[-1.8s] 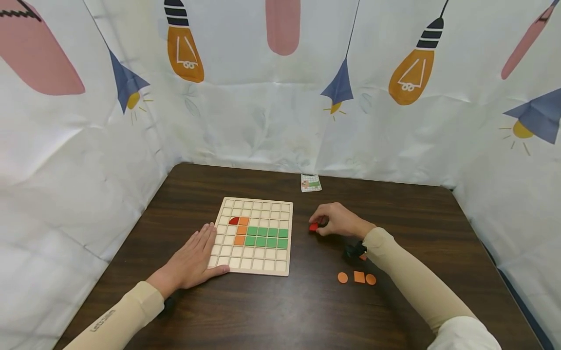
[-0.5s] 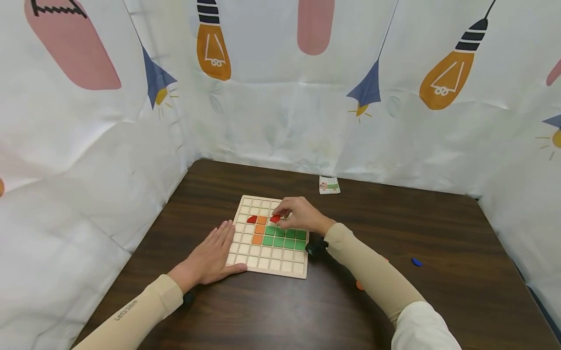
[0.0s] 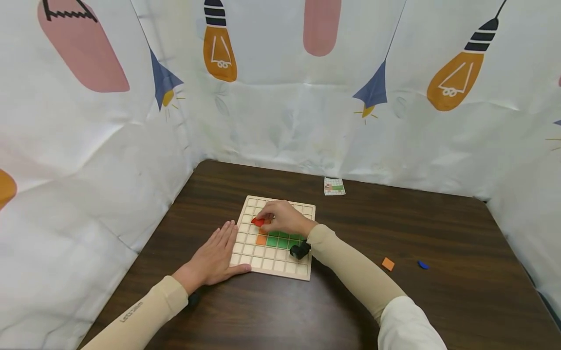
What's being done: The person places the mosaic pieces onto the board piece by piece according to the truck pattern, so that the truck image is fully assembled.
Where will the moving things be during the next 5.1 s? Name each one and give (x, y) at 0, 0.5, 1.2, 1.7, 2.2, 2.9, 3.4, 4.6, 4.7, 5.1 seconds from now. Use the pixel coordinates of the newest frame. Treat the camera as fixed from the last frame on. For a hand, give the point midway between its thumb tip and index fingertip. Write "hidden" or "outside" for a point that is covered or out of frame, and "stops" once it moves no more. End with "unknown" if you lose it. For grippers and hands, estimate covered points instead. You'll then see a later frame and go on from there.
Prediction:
red quarter-circle tile: (259, 223) (245, 227) stops
right hand: (249, 226) (235, 228) (232, 229) (232, 229) (241, 222) (272, 213) (303, 215) (379, 242) (386, 244) (410, 257)

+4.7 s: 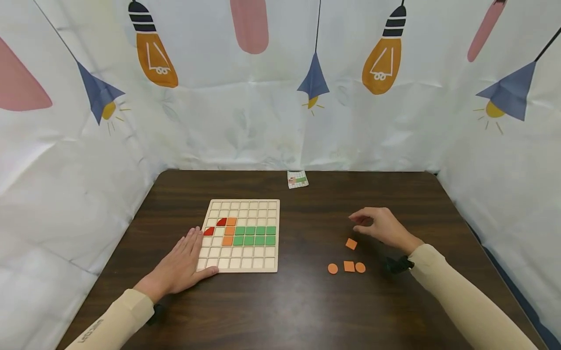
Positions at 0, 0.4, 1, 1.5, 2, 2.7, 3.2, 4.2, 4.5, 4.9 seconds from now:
blue semicircle tile: (383, 240) (383, 240) (383, 240) (381, 237) (382, 235) (382, 236) (365, 228) (318, 214) (303, 212) (282, 210)
right hand: (346, 226) (369, 235) (375, 240) (377, 237) (378, 236) (376, 238) (359, 229) (310, 216) (296, 214) (275, 212)

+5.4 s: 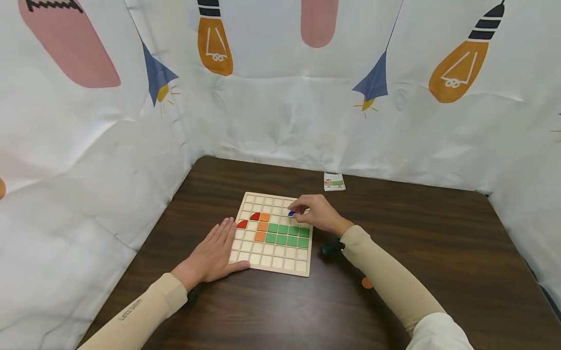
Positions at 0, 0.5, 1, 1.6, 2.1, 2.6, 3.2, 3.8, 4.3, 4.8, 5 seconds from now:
blue semicircle tile: (292, 213) (270, 219) (255, 224) stops
right hand: (283, 214) (259, 220) (244, 225) (238, 227) (245, 223) (274, 214) (310, 217) (342, 228) (358, 238) (371, 251) (375, 254)

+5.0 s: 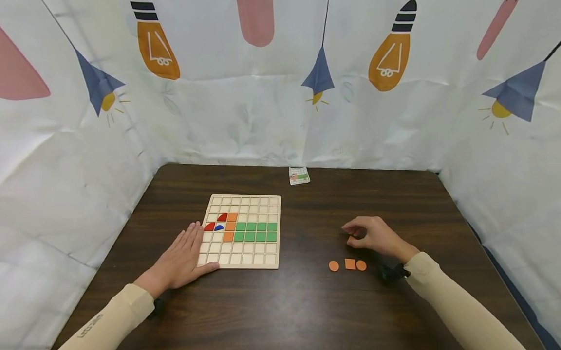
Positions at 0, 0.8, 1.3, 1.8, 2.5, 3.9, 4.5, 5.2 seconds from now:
orange square tile: (352, 241) (351, 241) (352, 240) (346, 235) (333, 226) (267, 222) (238, 224) (220, 233)
right hand: (338, 239) (342, 243) (343, 243) (336, 237) (324, 228) (256, 224) (226, 227) (205, 237)

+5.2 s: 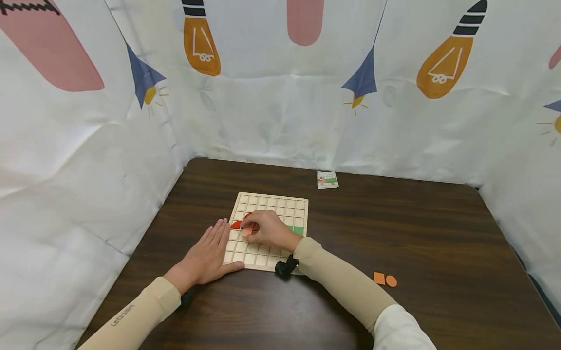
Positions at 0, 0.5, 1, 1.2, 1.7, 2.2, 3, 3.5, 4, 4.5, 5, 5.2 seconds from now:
orange square tile: (380, 278) (380, 278) (380, 278) (380, 278) (380, 278) (380, 278) (380, 278) (380, 278) (380, 278) (379, 278) (373, 269) (364, 265)
right hand: (233, 235) (231, 237) (230, 237) (232, 236) (250, 228) (283, 223) (333, 235) (354, 254) (364, 273) (368, 278) (361, 270) (352, 266)

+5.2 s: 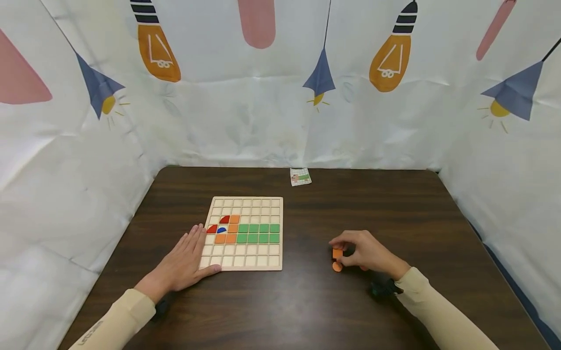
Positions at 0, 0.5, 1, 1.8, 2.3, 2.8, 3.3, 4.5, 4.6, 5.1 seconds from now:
orange square tile: (337, 254) (318, 246) (299, 238) (258, 228) (236, 230) (218, 236) (210, 238) stops
right hand: (327, 256) (308, 247) (288, 240) (246, 229) (222, 232) (203, 238) (195, 240) stops

